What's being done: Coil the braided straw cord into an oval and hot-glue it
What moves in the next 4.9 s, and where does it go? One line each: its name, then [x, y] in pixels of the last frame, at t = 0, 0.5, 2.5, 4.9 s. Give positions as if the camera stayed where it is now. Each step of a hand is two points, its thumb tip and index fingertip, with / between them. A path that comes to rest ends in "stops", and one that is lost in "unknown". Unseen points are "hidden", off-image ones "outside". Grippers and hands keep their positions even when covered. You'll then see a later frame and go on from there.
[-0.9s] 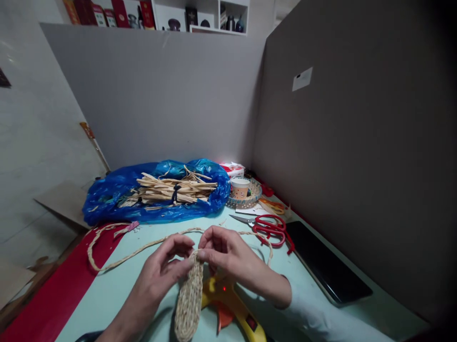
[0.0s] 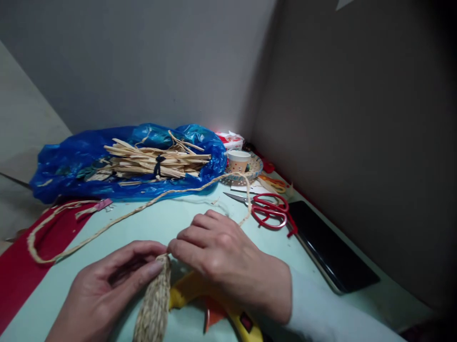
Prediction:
braided straw oval coil with trailing cord: [154, 306] [152, 304] [144, 293] [155, 286]
yellow hot glue gun: [213, 289] [213, 289] hidden [240, 236]
left hand: [168, 261]/[163, 255] [159, 249]/[155, 236] [150, 249]/[145, 248] [157, 246]/[146, 244]
right hand: [175, 262]/[178, 256] [230, 217]/[234, 244] unknown

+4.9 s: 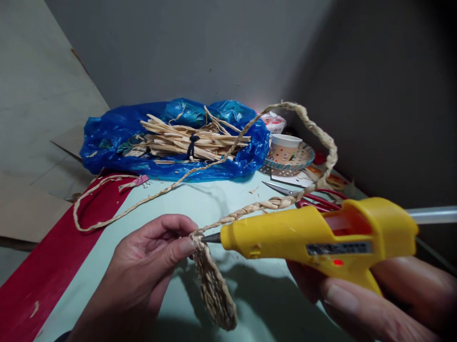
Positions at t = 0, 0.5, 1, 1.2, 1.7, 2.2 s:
left hand: [212, 236]/[195, 230] [213, 233]/[194, 228] [209, 229]/[191, 225] [208, 229]/[190, 223] [206, 229]/[189, 220] [197, 234]/[184, 220]

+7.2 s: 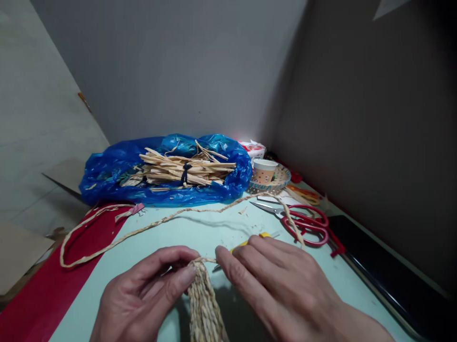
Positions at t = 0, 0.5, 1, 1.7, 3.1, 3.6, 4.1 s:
braided straw oval coil with trailing cord: [204, 309] [207, 313] [206, 308] [203, 311] [214, 282] [215, 291] [221, 289]
right hand: [242, 275]/[216, 255] [236, 275]/[229, 281] [241, 279]/[229, 299] [234, 287]/[211, 276] [242, 297]/[210, 268] [229, 291]/[209, 280] [230, 289]/[208, 285]

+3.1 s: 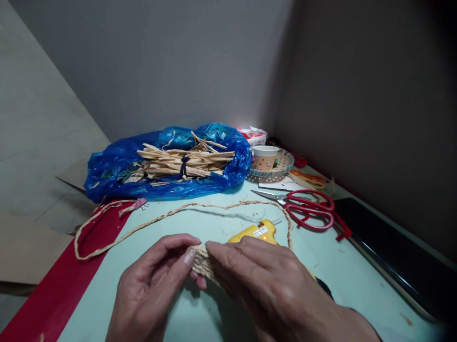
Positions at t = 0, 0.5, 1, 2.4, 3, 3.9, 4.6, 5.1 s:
braided straw oval coil with trailing cord: [209, 269] [211, 277] [217, 275] [224, 278] [225, 275] [214, 288] [215, 282] [209, 282]
left hand: [198, 250]/[195, 242] [200, 252]/[198, 245] [200, 247]/[202, 240] [155, 216]/[152, 213] [187, 236]/[180, 262] [184, 230]/[173, 260] [186, 233]/[185, 262] [200, 249]/[208, 240]
right hand: [238, 282]/[205, 256] [224, 277]/[204, 267] [226, 275]/[203, 272] [227, 261]/[217, 246] [231, 260]/[221, 248] [220, 274]/[212, 262] [218, 271]/[211, 257] [220, 276]/[209, 260]

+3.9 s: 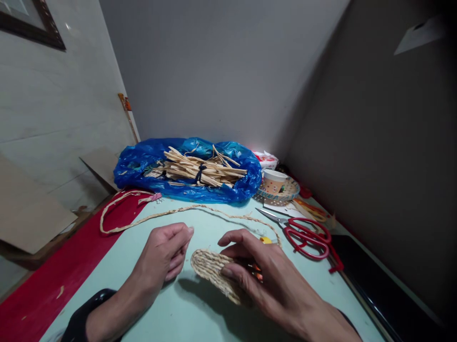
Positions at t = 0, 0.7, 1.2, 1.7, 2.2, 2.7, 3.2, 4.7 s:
braided straw oval coil with trailing cord: [219, 276] [220, 272] [215, 271] [223, 283] [228, 306] [235, 307] [236, 293] [231, 275]
left hand: [197, 226]/[184, 248] [201, 228]/[195, 252] [213, 242]/[217, 238] [217, 254]/[214, 254] [216, 263]/[215, 273] [220, 277]/[223, 250] [215, 264]/[228, 262] [215, 254]/[224, 243]
right hand: [226, 266]/[220, 255] [225, 263]/[219, 251] [225, 268]/[217, 253] [232, 269]/[225, 267] [248, 263]/[228, 270] [239, 249]/[229, 248] [270, 229]/[263, 232] unknown

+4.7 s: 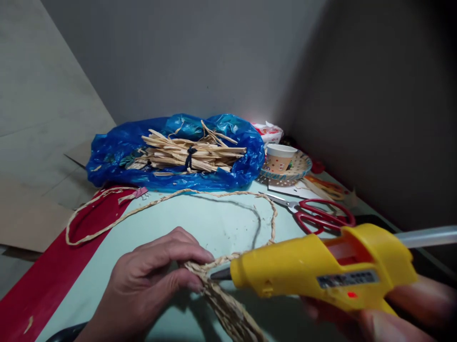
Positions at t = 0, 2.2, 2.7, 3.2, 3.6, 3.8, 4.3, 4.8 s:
left hand: [206, 273]/[215, 261] [206, 274]/[216, 275] [202, 273]/[217, 275] [204, 273]/[217, 275] [203, 270]/[213, 271] [204, 272]/[214, 273] [204, 268]/[211, 271] [199, 264]/[208, 264]

